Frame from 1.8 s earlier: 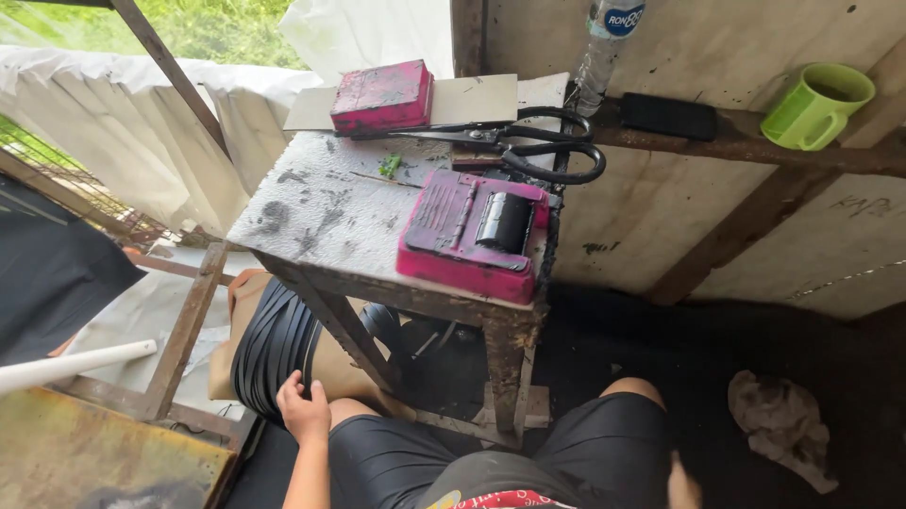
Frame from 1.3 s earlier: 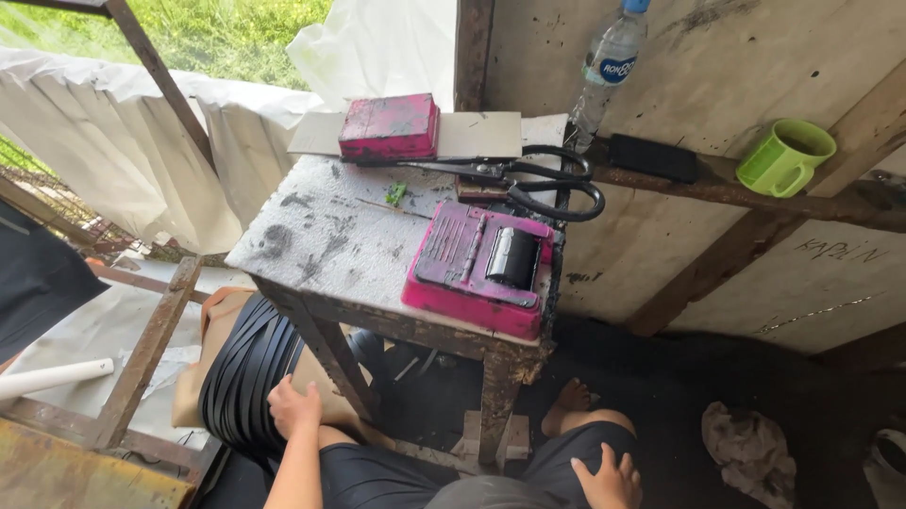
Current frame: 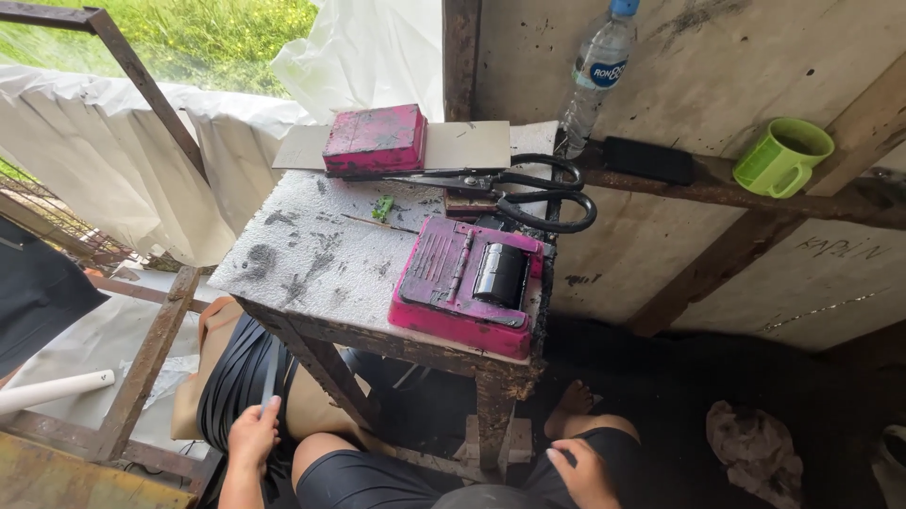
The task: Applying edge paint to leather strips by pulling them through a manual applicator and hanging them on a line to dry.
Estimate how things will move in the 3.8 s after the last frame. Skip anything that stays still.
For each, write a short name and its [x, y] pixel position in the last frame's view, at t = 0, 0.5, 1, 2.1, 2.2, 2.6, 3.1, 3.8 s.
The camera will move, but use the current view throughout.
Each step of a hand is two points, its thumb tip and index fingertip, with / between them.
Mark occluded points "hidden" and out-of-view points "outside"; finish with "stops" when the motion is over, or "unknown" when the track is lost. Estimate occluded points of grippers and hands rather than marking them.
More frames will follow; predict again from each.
black leather strip: [269, 379] [369, 430] [375, 423] [385, 416] [386, 416] [384, 420] [402, 438] [452, 483]
left hand: [275, 395]/[275, 411] [377, 438]/[389, 430] [258, 403]/[278, 388] [183, 423]/[195, 396] [169, 428]/[180, 400] [150, 430]/[173, 423] [156, 424]/[171, 433] [333, 484]/[349, 445]
right hand: [551, 454]/[552, 448] [435, 495]/[420, 458] [535, 468]/[525, 458] [761, 442]/[748, 426] [785, 434]/[773, 417] unknown

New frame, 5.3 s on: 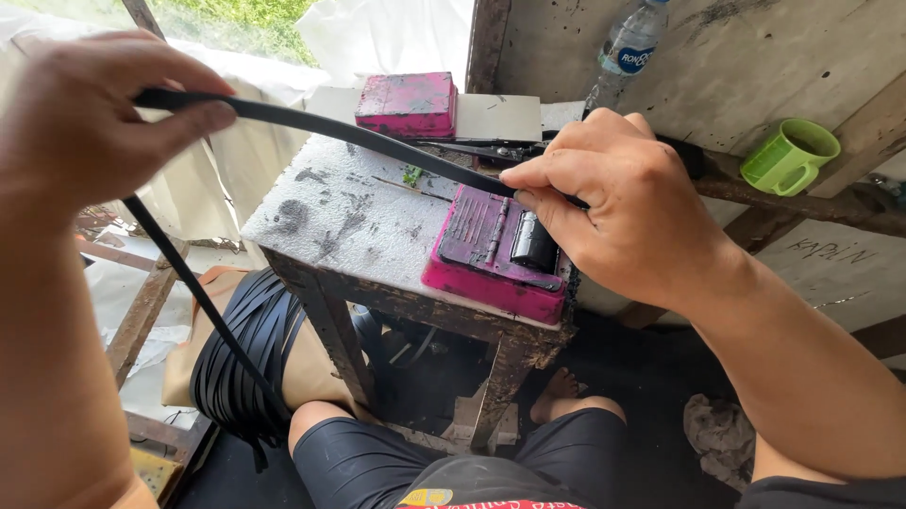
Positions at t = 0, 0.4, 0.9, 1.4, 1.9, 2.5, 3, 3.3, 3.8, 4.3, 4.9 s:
black leather strip: [304, 122] [434, 186] [443, 196] [461, 209] [531, 230] [608, 250] [329, 193] [527, 217] [490, 216] [575, 240] [600, 235]
left hand: [238, 117]/[236, 93] [383, 187]/[391, 176] [385, 186]/[391, 177] [411, 205]/[411, 198] [482, 223]/[478, 226] [559, 239]/[551, 235] [574, 234]/[563, 230] [490, 224]/[493, 210] [440, 209]/[434, 208] [523, 229]/[517, 228] [574, 228]/[562, 230]
right hand: [522, 191]/[511, 181] [528, 195]/[511, 190] [538, 215]/[519, 210] [550, 227]/[536, 227] [638, 252]/[620, 251] [709, 280]/[701, 273] [602, 225]/[592, 237] [616, 206]/[578, 221] [589, 217]/[557, 228] [679, 245]/[642, 259] [639, 242]/[633, 242]

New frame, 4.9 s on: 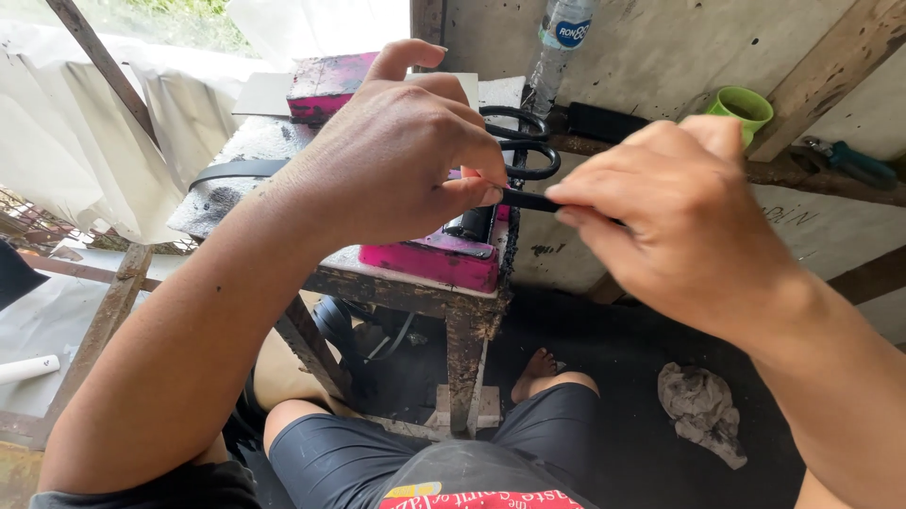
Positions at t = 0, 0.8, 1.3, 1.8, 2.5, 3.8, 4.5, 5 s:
black leather strip: [527, 201] [422, 185] [445, 193] [529, 216] [533, 198] [448, 191] [550, 213] [584, 225]
left hand: [501, 195]/[492, 198] [351, 181]/[350, 176] [383, 184]/[377, 184] [466, 202]/[463, 203] [516, 189]/[516, 199] [378, 178]/[374, 178] [477, 191]/[474, 199] [528, 194]/[527, 189]
right hand: [565, 204]/[557, 204] [529, 180]/[494, 196] [555, 192]/[513, 205] [641, 216]/[602, 234] [554, 190]/[538, 190] [550, 200]/[525, 212] [638, 220]/[623, 220] [672, 234]/[641, 228]

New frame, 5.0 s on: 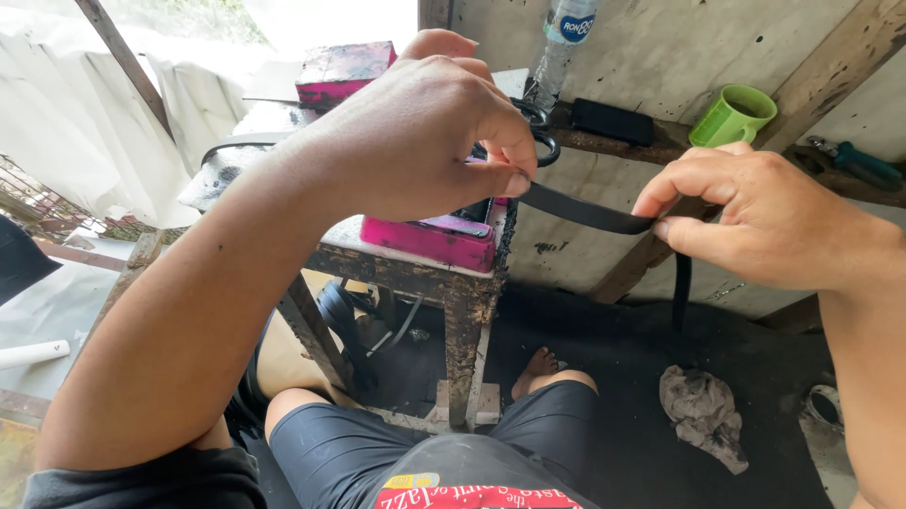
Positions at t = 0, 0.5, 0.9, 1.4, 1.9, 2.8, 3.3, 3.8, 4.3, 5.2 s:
black leather strip: [583, 213] [582, 186] [502, 183] [422, 170] [480, 187] [587, 199] [577, 192] [450, 171] [444, 173] [571, 195]
left hand: [528, 179]/[528, 175] [545, 161]/[546, 161] [432, 180]/[431, 170] [338, 156]/[338, 149] [404, 171]/[399, 171] [510, 169]/[507, 168] [547, 178]/[545, 176] [357, 161]/[359, 152] [356, 154]/[360, 150] [487, 177]/[487, 172]
right hand: [671, 225]/[640, 219] [635, 177]/[599, 170] [584, 185]/[551, 177] [539, 183]/[500, 187] [599, 198]/[563, 204] [695, 207]/[654, 207] [607, 193]/[574, 174] [552, 188]/[517, 177] [547, 191]/[514, 185] [669, 219]/[648, 204]

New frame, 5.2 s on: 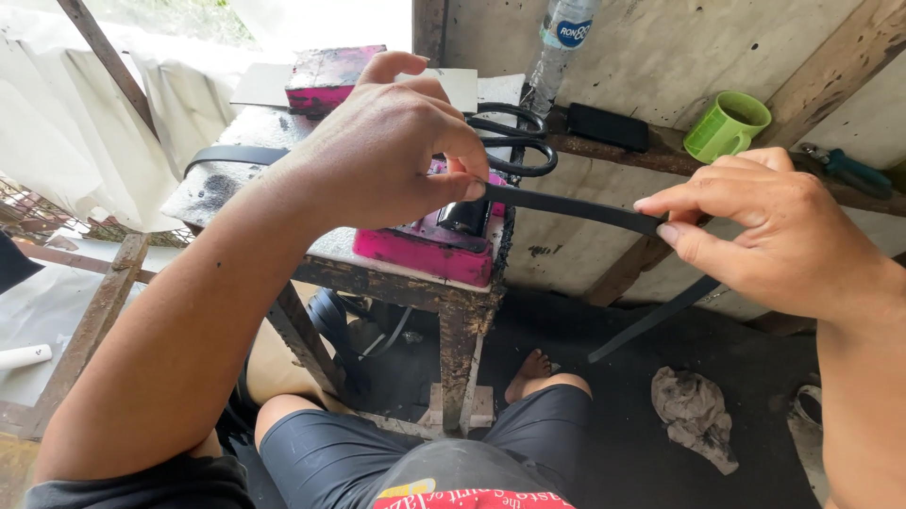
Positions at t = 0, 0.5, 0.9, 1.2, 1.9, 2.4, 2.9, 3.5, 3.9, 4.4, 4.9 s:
black leather strip: [569, 206] [597, 215] [537, 199] [463, 191] [475, 194] [559, 213] [604, 206] [509, 198] [437, 182] [461, 192] [546, 212]
left hand: [485, 188]/[484, 183] [524, 181]/[519, 180] [490, 193]/[489, 183] [371, 174]/[377, 168] [394, 175]/[388, 178] [479, 195]/[476, 197] [517, 174]/[512, 176] [437, 189]/[439, 183] [332, 167]/[333, 160] [367, 177]/[361, 176] [452, 197]/[449, 195]
right hand: [667, 231]/[646, 216] [660, 200]/[617, 206] [579, 214]/[550, 188] [554, 213]/[530, 196] [569, 213]/[541, 205] [651, 238]/[631, 223] [662, 193]/[621, 204] [574, 201]/[541, 191] [535, 197]/[510, 187] [562, 204]/[534, 199] [641, 229]/[623, 221]

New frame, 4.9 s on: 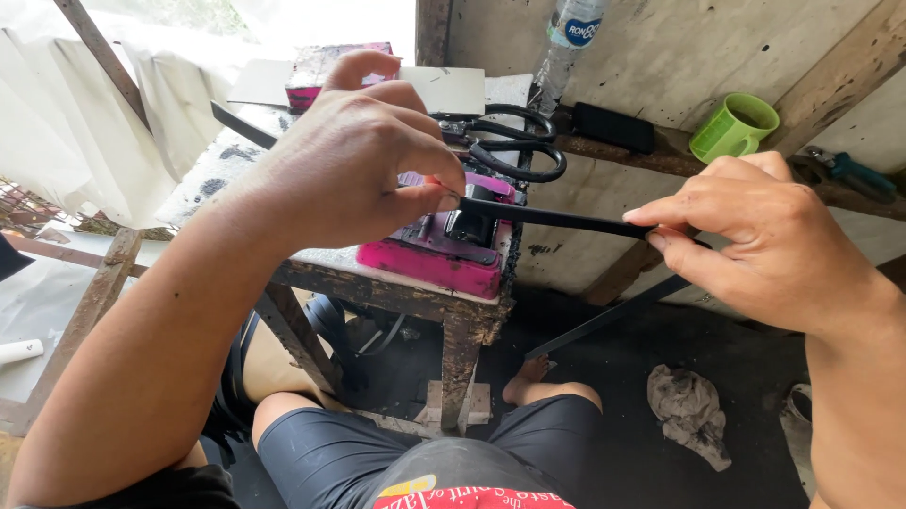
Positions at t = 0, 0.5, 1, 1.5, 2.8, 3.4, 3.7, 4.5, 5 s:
black leather strip: [559, 219] [604, 221] [581, 214] [494, 198] [567, 222] [581, 224] [545, 206] [504, 202] [584, 222]
left hand: [463, 202]/[460, 201] [494, 179]/[492, 178] [529, 187]/[523, 190] [403, 180]/[403, 181] [486, 201]/[481, 203] [538, 194]/[527, 199] [454, 181]/[454, 182] [410, 179]/[399, 184] [487, 197]/[488, 198]
right hand: [655, 236]/[637, 229] [700, 207]/[646, 217] [607, 206]/[571, 198] [569, 205]/[540, 193] [650, 238]/[625, 222] [615, 222]/[585, 209] [608, 215]/[582, 204] [583, 212]/[557, 199] [657, 229]/[638, 213]

